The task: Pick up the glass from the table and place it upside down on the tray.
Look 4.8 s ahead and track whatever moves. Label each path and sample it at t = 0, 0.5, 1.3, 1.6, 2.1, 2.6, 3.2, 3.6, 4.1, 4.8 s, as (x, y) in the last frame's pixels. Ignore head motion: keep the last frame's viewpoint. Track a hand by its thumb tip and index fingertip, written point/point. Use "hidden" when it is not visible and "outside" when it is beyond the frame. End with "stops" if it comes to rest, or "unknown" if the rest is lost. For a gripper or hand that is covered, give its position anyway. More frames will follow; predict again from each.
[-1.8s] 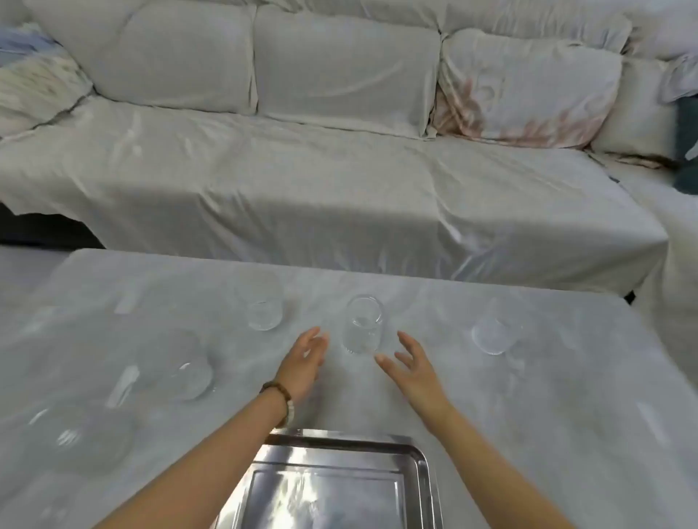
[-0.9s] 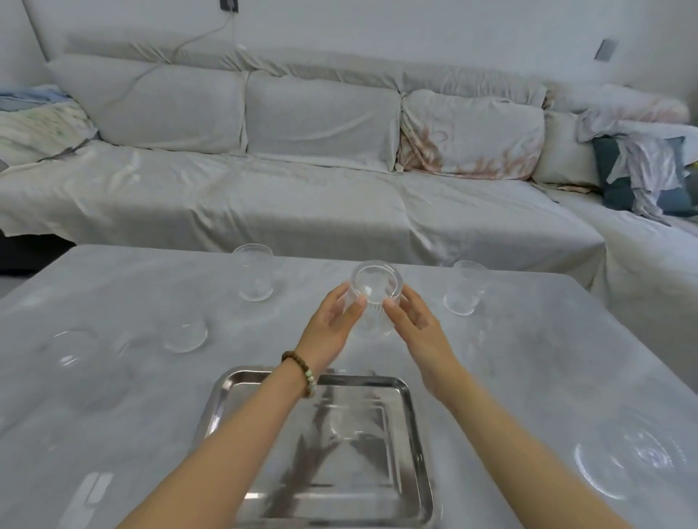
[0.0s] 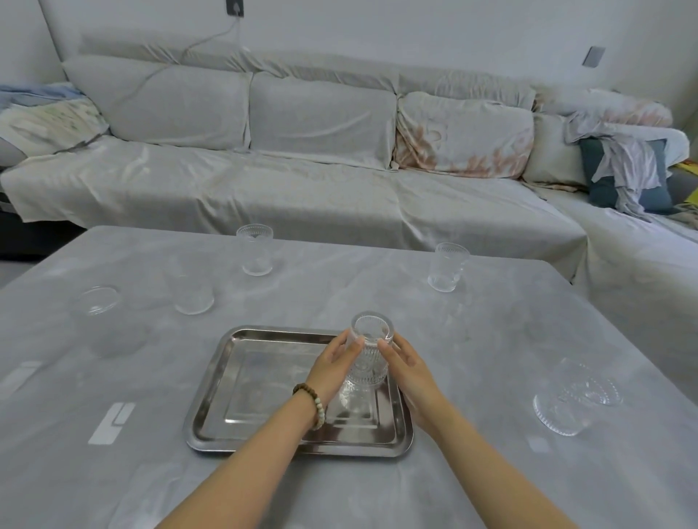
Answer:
clear ribbed glass: (575, 399) (575, 399) (575, 399) (549, 377) (405, 284) (306, 323) (318, 343) stops
left hand: (370, 334)/(364, 332) (384, 320)/(383, 302) (530, 396)/(513, 384) (529, 366)/(541, 387) (389, 262)/(388, 264) (309, 306)/(303, 292) (331, 339)/(317, 311) (333, 345)/(319, 311) (335, 257)/(334, 254) (436, 247)/(442, 262)
right hand: (374, 344)/(374, 330) (446, 336)/(454, 306) (563, 399)/(597, 362) (568, 368)/(582, 346) (410, 322)/(421, 292) (375, 319)/(372, 308) (373, 327)/(370, 311) (367, 328)/(368, 310) (424, 278)/(419, 271) (468, 255)/(458, 262)

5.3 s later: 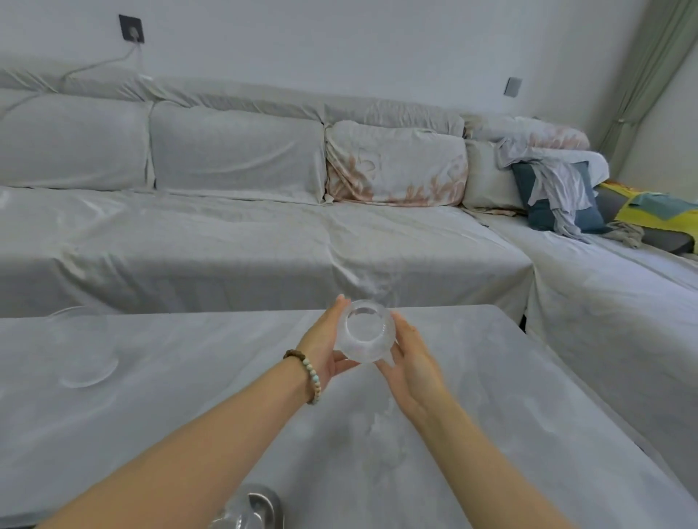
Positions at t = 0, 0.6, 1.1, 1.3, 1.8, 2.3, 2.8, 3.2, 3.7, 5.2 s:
clear ribbed glass: (365, 330) (94, 352) outside outside outside outside outside outside stops
clear ribbed glass: (83, 347) (83, 347) (83, 347) (83, 347) (83, 347) (83, 347) (83, 347) (83, 347) (86, 347) outside
left hand: (344, 294)/(359, 304) (19, 342)/(109, 321) outside outside outside outside outside outside (49, 318)/(71, 339) outside
right hand: (391, 317)/(378, 318) (59, 386)/(135, 301) outside outside/(59, 500) outside/(91, 489) outside/(88, 487) outside/(75, 477) (50, 341)/(89, 337) (77, 315)/(80, 325) outside

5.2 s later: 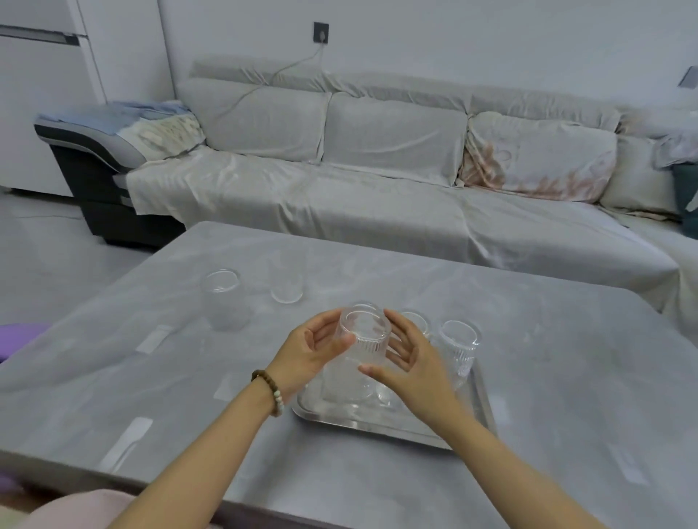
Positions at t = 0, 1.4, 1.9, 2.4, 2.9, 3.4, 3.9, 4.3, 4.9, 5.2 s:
clear ribbed glass: (359, 347) (356, 378) stops
clear ribbed glass: (287, 276) (287, 276) (287, 276) (288, 273) (324, 237) (438, 285) (438, 369) (417, 388) (408, 387) (408, 389)
left hand: (355, 340)/(355, 314) (308, 313)/(309, 293) (270, 250)/(258, 233) (299, 269)/(284, 243) (310, 219)/(303, 219) (405, 276)/(399, 270) (383, 340)/(377, 314) (380, 336)/(376, 316) (377, 330)/(376, 315) (357, 316)/(362, 303)
right hand: (358, 371)/(379, 314) (356, 345)/(372, 297) (296, 259)/(310, 259) (303, 256)/(298, 263) (335, 228)/(330, 228) (451, 297)/(451, 275) (437, 378)/(445, 328) (407, 394)/(418, 341) (396, 392)/(407, 339) (400, 374)/(410, 325)

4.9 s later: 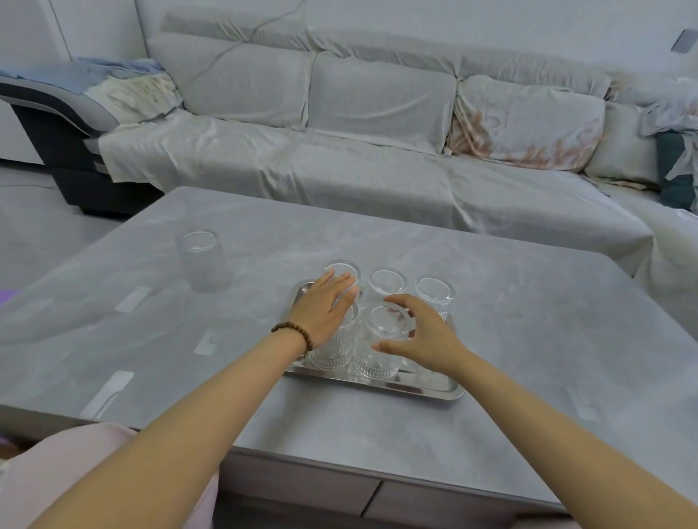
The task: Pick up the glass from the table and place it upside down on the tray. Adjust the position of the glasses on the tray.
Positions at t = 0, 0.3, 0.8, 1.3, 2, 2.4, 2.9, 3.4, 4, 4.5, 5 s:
clear ribbed glass: (203, 260) (203, 260) (203, 260) (200, 259) (240, 214) (390, 217) (458, 318) (437, 347) stops
left hand: (353, 286)/(354, 274) (333, 273)/(340, 261) (194, 257)/(158, 230) (206, 273)/(189, 246) (244, 223)/(240, 199) (394, 234)/(389, 202) (406, 293)/(403, 272) (388, 308)/(387, 282) (390, 295)/(371, 258) (341, 359)/(319, 281) (343, 363)/(323, 290)
right hand: (370, 344)/(383, 295) (373, 326)/(385, 281) (237, 264)/(256, 228) (197, 264)/(212, 244) (229, 195)/(241, 187) (390, 208)/(388, 183) (459, 314)/(459, 282) (433, 346)/(439, 309) (427, 357)/(441, 317) (419, 377)/(451, 297) (415, 385)/(443, 302)

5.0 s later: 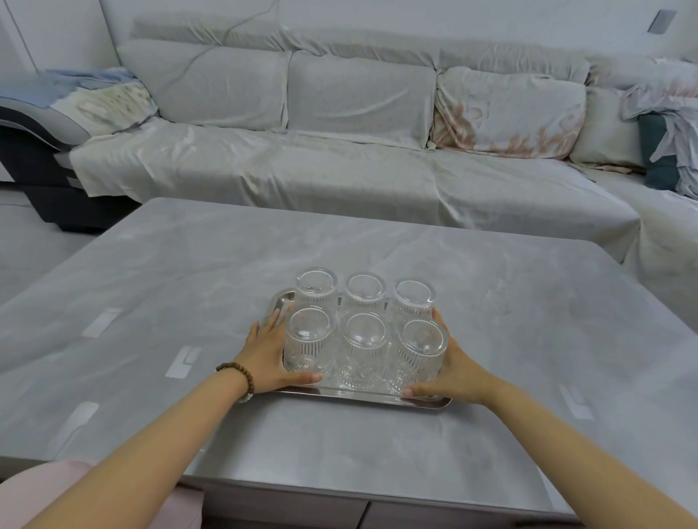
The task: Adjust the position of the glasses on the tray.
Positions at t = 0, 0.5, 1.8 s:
left hand: (322, 378)/(300, 300) (320, 367)/(304, 303) (354, 360)/(354, 280)
right hand: (399, 395)/(426, 304) (386, 387)/(420, 305) (391, 379)/(401, 296)

